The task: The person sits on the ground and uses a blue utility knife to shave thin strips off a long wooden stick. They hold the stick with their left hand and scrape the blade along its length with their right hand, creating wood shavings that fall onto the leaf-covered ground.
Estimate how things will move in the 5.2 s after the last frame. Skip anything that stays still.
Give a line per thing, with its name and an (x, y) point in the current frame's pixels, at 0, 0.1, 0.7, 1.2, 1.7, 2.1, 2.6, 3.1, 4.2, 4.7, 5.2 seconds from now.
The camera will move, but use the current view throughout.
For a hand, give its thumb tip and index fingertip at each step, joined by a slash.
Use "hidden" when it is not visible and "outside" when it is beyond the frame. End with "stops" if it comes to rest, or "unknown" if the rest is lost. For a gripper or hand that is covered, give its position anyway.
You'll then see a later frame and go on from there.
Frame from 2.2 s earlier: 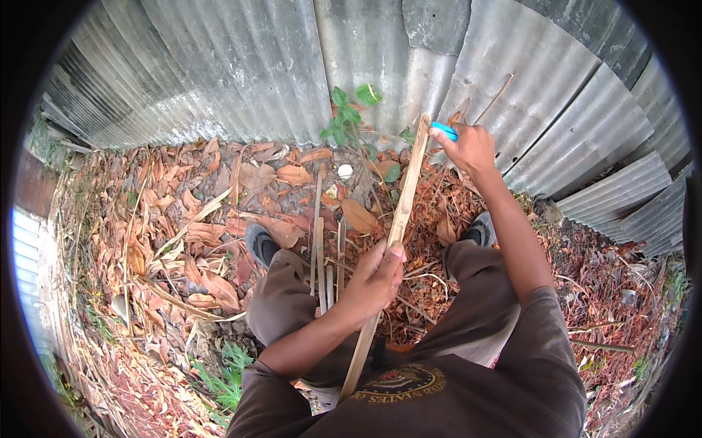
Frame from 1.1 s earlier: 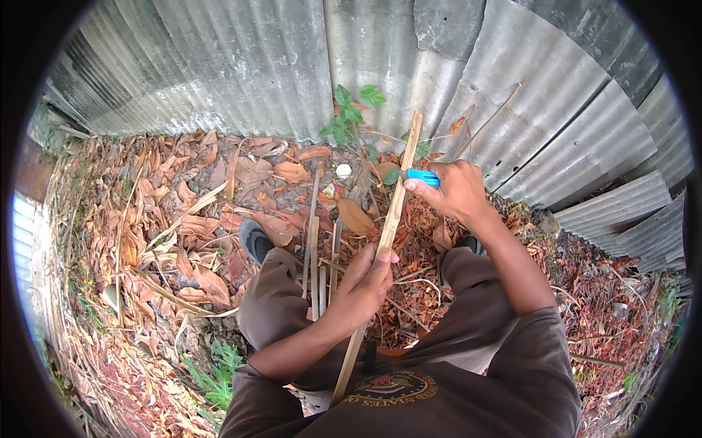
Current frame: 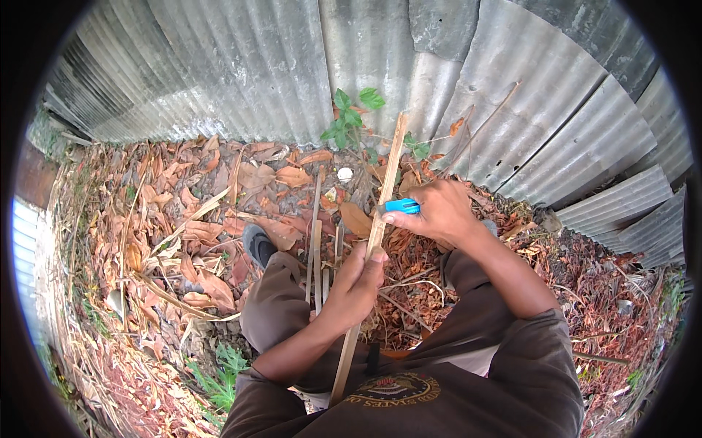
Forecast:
long wooden stick: (375, 241) (374, 241) (375, 241) (427, 281) (390, 233) (390, 236) (399, 251) (454, 303) (389, 239) (408, 257) (393, 232)
blue utility knife: (403, 206) (403, 204) (406, 195) (485, 133) (425, 196) (421, 191) (445, 144) (517, 141) (422, 171) (489, 139) (426, 191)
left hand: (378, 254)/(385, 260) (379, 253)/(385, 259) (381, 256)/(385, 261) (413, 303)/(412, 298) (392, 249)/(403, 245) (396, 259)/(404, 253) (403, 261)/(409, 257) (438, 314)/(445, 307) (389, 252)/(398, 259) (409, 280)/(416, 288) (387, 247)/(401, 258)
right hand: (389, 220)/(419, 210) (387, 218)/(418, 206) (390, 210)/(419, 193) (470, 125)/(488, 151) (407, 212)/(442, 198) (404, 205)/(436, 187) (424, 154)/(449, 155) (517, 131)/(516, 157) (405, 192)/(434, 175) (476, 130)/(489, 154) (409, 205)/(444, 195)

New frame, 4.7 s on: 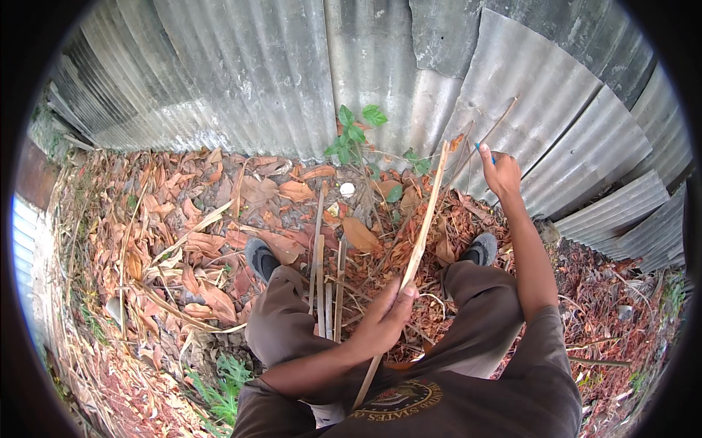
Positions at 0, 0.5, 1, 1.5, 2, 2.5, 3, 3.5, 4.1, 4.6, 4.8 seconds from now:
long wooden stick: (411, 269) (397, 246) (397, 250) (401, 256) (390, 242) (395, 247) (435, 273) (392, 248) (398, 261) (386, 239) (387, 237)
blue utility knife: (487, 154) (428, 206) (428, 193) (497, 161) (429, 206) (429, 198) (494, 148) (428, 211) (447, 160) (435, 198) (424, 207)
left hand: (413, 291)/(419, 300) (391, 260)/(405, 271) (396, 273)/(405, 274) (398, 278)/(410, 288) (384, 257)/(395, 280) (386, 253)/(395, 285) (415, 287)/(415, 319) (382, 254)/(389, 287) (392, 274)/(395, 303) (376, 255)/(389, 285) (376, 254)/(390, 281)
right hand: (475, 146)/(487, 169) (412, 220)/(445, 210) (411, 208)/(441, 193) (484, 150)/(495, 174) (412, 222)/(439, 211) (411, 213)/(442, 198) (477, 140)/(488, 160) (414, 224)/(438, 212) (432, 165)/(454, 173) (419, 204)/(440, 200) (406, 226)/(430, 212)

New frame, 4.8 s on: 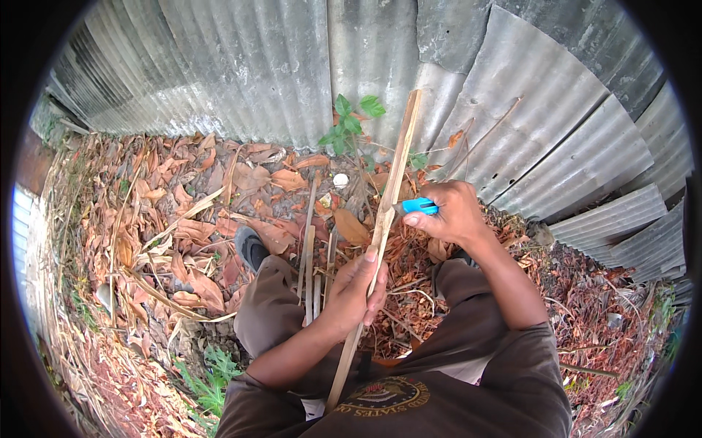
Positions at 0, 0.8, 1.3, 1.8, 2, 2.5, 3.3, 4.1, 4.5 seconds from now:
long wooden stick: (381, 235) (382, 253) (374, 246) (372, 243) (374, 246) (373, 247) (375, 245) (385, 251) (389, 268)
blue utility knife: (420, 206) (425, 173) (435, 181) (412, 203) (411, 205) (408, 192) (472, 151) (427, 205) (442, 173)
left hand: (368, 253)/(382, 281) (382, 272)/(385, 291) (376, 252)/(381, 272) (375, 248)/(381, 265) (377, 252)/(382, 270) (378, 250)/(380, 270) (375, 255)/(379, 276) (384, 258)/(386, 285) (389, 278)/(388, 303)
right hand: (400, 224)/(426, 210) (415, 175)/(439, 172) (420, 183)/(442, 186) (395, 216)/(424, 209) (395, 217)/(422, 206) (396, 200)/(412, 180) (468, 144)/(479, 167) (408, 216)/(438, 208) (427, 172)/(452, 176)

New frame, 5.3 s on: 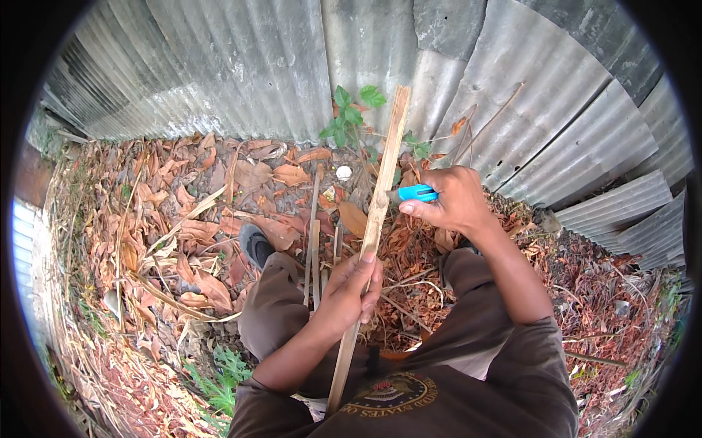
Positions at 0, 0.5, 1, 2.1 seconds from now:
long wooden stick: (372, 238) (384, 246) (396, 255) (391, 242)
blue utility knife: (417, 194) (426, 167) (445, 144) (425, 194)
left hand: (367, 252)/(375, 279) (383, 262)/(384, 289) (401, 272)/(399, 299) (380, 248)/(402, 263)
right hand: (402, 208)/(435, 194) (407, 175)/(438, 169) (443, 135)/(464, 144) (410, 208)/(436, 200)

